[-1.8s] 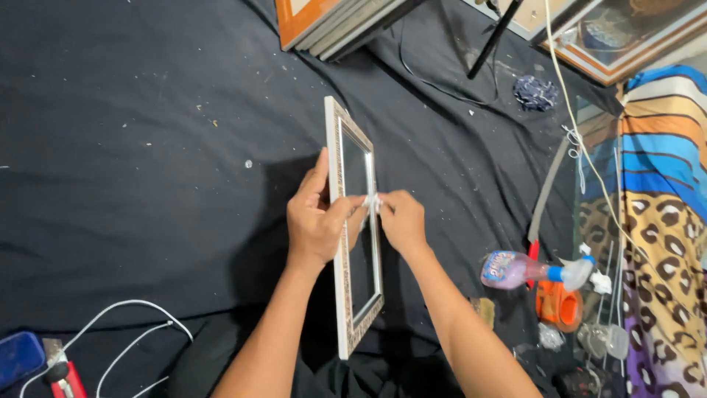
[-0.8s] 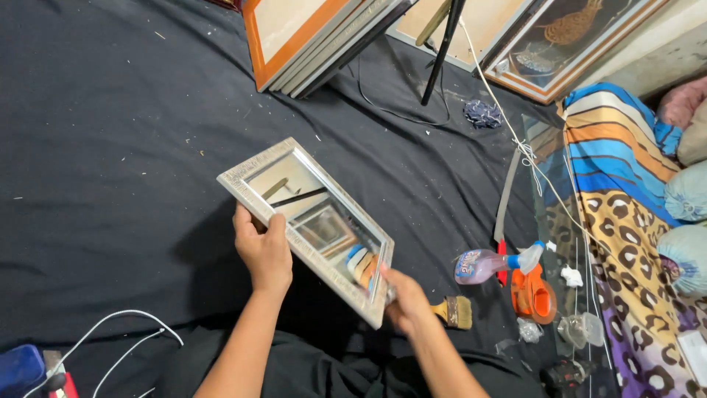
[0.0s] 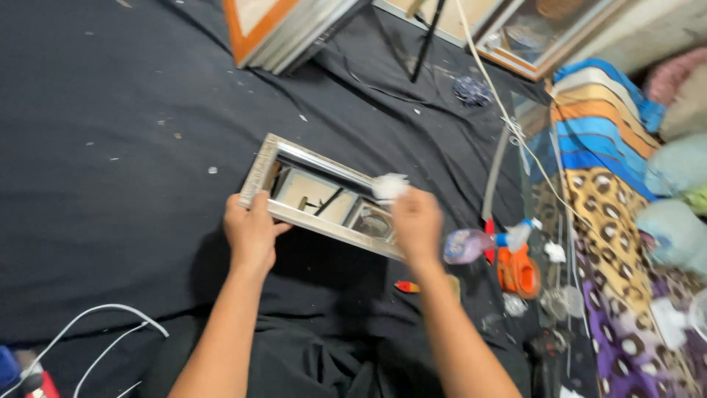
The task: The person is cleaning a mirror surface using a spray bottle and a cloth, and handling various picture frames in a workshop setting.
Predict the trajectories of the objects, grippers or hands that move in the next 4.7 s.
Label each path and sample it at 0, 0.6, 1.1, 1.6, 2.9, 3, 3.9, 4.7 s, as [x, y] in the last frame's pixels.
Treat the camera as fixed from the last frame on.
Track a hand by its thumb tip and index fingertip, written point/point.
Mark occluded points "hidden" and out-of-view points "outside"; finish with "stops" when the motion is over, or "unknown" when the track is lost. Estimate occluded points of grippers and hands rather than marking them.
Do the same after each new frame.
silver-framed mirror: [326, 201] [332, 198] [340, 198] [340, 208] [323, 199] stops
crumpled white wiping tissue: [389, 187] [432, 253] [435, 264] [429, 268] stops
paintbrush with red-tipped handle: [425, 289] [425, 289] [425, 289] [452, 293] [297, 239] [274, 253] [263, 151] [319, 139]
left hand: [261, 189]/[252, 190] [262, 193]/[252, 190] [274, 212]/[266, 210] [277, 223]/[271, 229] [209, 223]/[202, 208] [212, 232]/[211, 218] [275, 239]/[265, 208] [289, 238]/[270, 199]
right hand: [400, 200]/[402, 198] [444, 263]/[440, 247] [410, 280]/[406, 268] [463, 262]/[466, 272] [306, 233]/[307, 233] [288, 239]/[291, 239] [275, 133]/[285, 133] [338, 123]/[338, 128]

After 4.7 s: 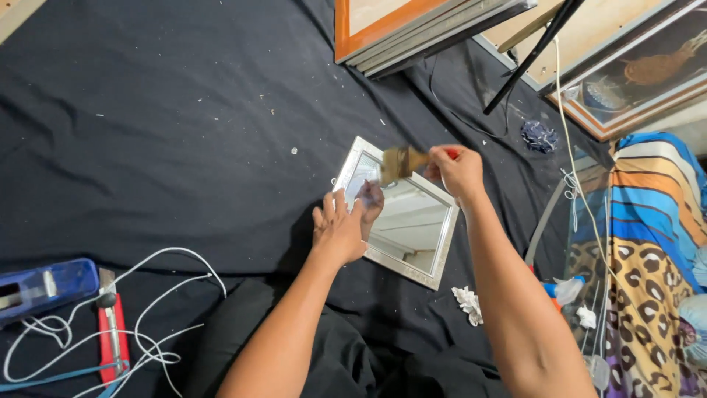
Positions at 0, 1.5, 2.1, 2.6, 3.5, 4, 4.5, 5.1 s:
paintbrush with red-tipped handle: [414, 160] [472, 290] [471, 289] [429, 274] [386, 224] [397, 158] [400, 250] [450, 345]
left hand: [364, 245]/[353, 202] [405, 254]/[397, 211] [394, 229]/[379, 199] [388, 213]/[372, 202] [362, 192]/[358, 192] [356, 208]/[354, 192] [355, 210]/[349, 195] [356, 214]/[329, 199]
right hand: [435, 151]/[432, 155] [480, 279]/[476, 280] [477, 274]/[471, 279] [440, 261]/[435, 262] [396, 205]/[391, 211] [404, 156]/[404, 150] [400, 237]/[397, 236] [458, 321]/[473, 318]

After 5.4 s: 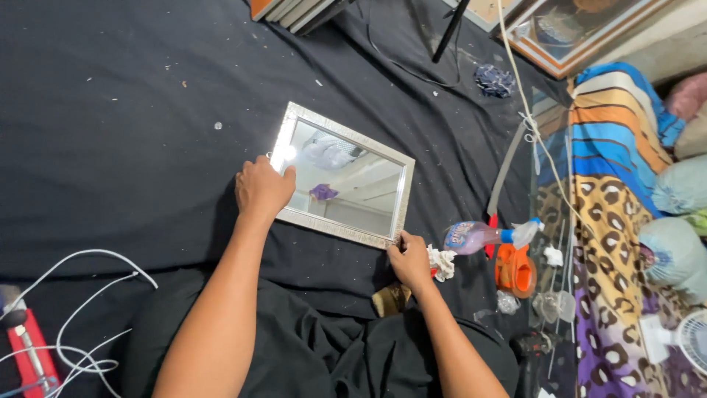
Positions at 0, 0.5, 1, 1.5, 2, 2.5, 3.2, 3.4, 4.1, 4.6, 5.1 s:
silver-framed mirror: [342, 177] [352, 169] [354, 181] [349, 178] [358, 183] [361, 185] stops
crumpled white wiping tissue: [442, 262] [429, 245] [416, 237] [327, 219] [338, 199] [375, 202] [363, 209] [374, 211] [361, 189] [379, 164] [374, 167]
left hand: [291, 169]/[266, 169] [307, 155]/[301, 169] [321, 166]/[313, 159] [324, 180]/[327, 149] [321, 184]/[323, 151] [322, 192]/[327, 161] [317, 192]/[323, 162] stops
right hand: [389, 251]/[398, 235] [430, 244]/[434, 235] [413, 238]/[425, 231] [341, 228]/[335, 225] [336, 215]/[336, 207] [381, 194]/[379, 191] [380, 197]/[374, 190] [364, 220]/[370, 214] [361, 200]/[361, 197] [385, 166]/[386, 162] [378, 173]/[381, 170]

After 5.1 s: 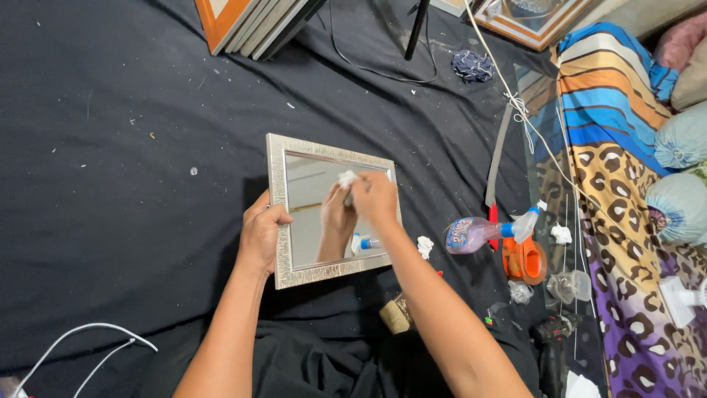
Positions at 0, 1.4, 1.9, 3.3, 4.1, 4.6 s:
silver-framed mirror: [335, 210] [323, 205] stops
right hand: [357, 182]/[360, 178] [350, 172]/[364, 172] [349, 175]/[369, 172] [347, 171]/[362, 172] [341, 173]/[362, 173] [339, 184]/[357, 174]

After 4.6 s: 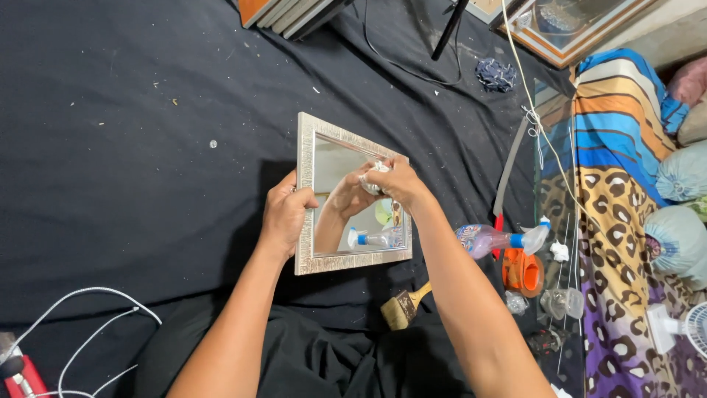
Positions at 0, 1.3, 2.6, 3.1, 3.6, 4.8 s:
silver-framed mirror: [355, 197] [352, 198] [337, 195] [335, 200] stops
crumpled white wiping tissue: [376, 177] [378, 218] [337, 183] [326, 196] [308, 207] hidden
thin white cord: [94, 332] [94, 332] [94, 332] [94, 332] [64, 390] [51, 361]
left hand: [317, 204]/[322, 177] [316, 209]/[318, 176] [294, 195]/[288, 194] [152, 210]/[69, 184] outside [277, 224]/[257, 199]
right hand: [360, 179]/[378, 171] [380, 220]/[382, 215] [321, 213]/[329, 183] [314, 204]/[329, 181] [296, 226]/[299, 202] [314, 180]/[312, 180]

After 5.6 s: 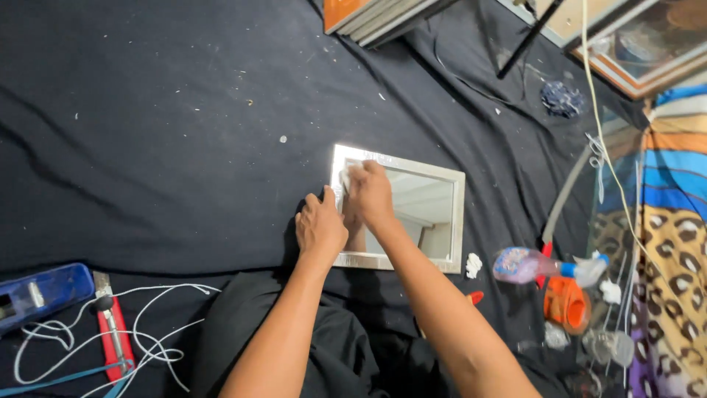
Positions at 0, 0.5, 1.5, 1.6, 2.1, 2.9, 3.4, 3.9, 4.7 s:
silver-framed mirror: [397, 210] [397, 210] [424, 201] [424, 204] [482, 146] outside outside outside outside
crumpled white wiping tissue: [348, 179] [455, 235] [474, 243] stops
left hand: [339, 216]/[325, 190] [349, 217]/[326, 203] [386, 235]/[391, 218] [379, 231]/[385, 215] [303, 157]/[368, 155] [351, 154]/[335, 161] [344, 153]/[330, 158] [336, 155]/[318, 159] [325, 166]/[308, 156]
right hand: [352, 177]/[350, 177] [469, 246]/[468, 242] [463, 248]/[472, 247] [476, 246]/[488, 250] [618, 210]/[591, 183] outside outside outside [334, 164]/[358, 154]

